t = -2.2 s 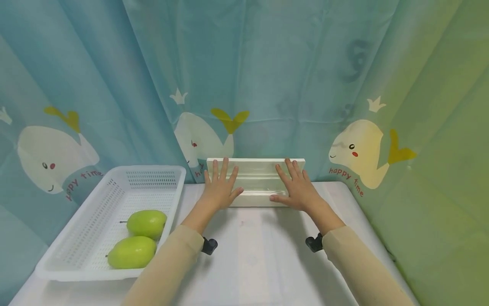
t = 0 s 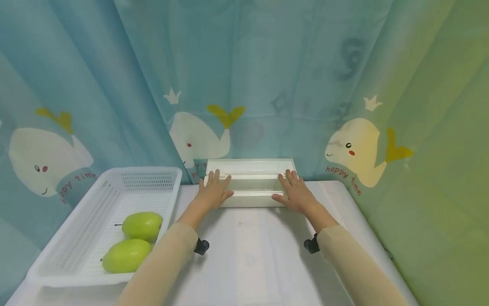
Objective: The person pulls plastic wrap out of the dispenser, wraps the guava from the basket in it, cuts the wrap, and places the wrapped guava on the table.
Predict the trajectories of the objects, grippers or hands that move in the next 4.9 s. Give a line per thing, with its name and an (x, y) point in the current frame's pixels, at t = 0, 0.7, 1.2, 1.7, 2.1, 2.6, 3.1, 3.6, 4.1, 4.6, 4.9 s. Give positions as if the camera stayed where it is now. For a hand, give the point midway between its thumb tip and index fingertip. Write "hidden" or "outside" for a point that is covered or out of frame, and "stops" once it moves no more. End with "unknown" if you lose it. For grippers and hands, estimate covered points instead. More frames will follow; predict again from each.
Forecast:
right hand: (277, 185) (266, 192) (267, 188) (268, 187) (266, 188) (261, 188) (260, 188) (268, 188) (273, 186) (281, 187) (279, 187)

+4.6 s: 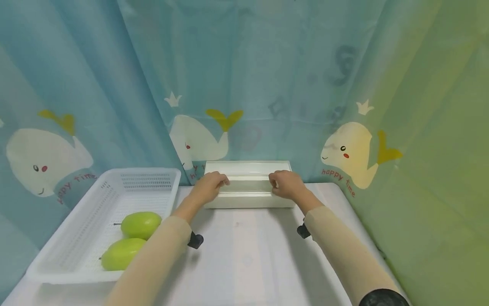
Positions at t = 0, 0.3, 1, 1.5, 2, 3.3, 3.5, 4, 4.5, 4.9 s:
clear plastic wrap sheet: (249, 185) (249, 185) (251, 186) (250, 186) (250, 185) (249, 178) (249, 176) (250, 174) stops
left hand: (226, 185) (224, 184) (223, 186) (216, 190) (213, 183) (214, 169) (214, 168) (213, 166) (212, 162) (211, 161)
right hand: (277, 188) (275, 188) (279, 191) (282, 188) (284, 183) (287, 169) (286, 167) (287, 165) (289, 161) (290, 158)

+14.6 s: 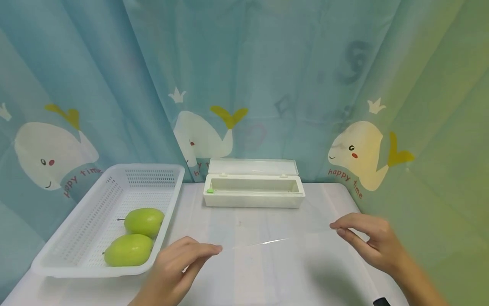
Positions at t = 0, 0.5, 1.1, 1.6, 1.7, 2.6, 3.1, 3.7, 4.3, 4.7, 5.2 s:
clear plastic wrap sheet: (266, 221) (266, 234) (264, 242) (261, 244) (261, 245) (262, 247) stops
left hand: (214, 256) (207, 272) (213, 282) (214, 288) (214, 290) (218, 300) (218, 285) (173, 249) (130, 242) (118, 242) (119, 238)
right hand: (337, 231) (325, 259) (314, 272) (311, 285) (311, 286) (305, 287) (299, 272) (263, 255) (204, 244) (176, 246) (145, 247)

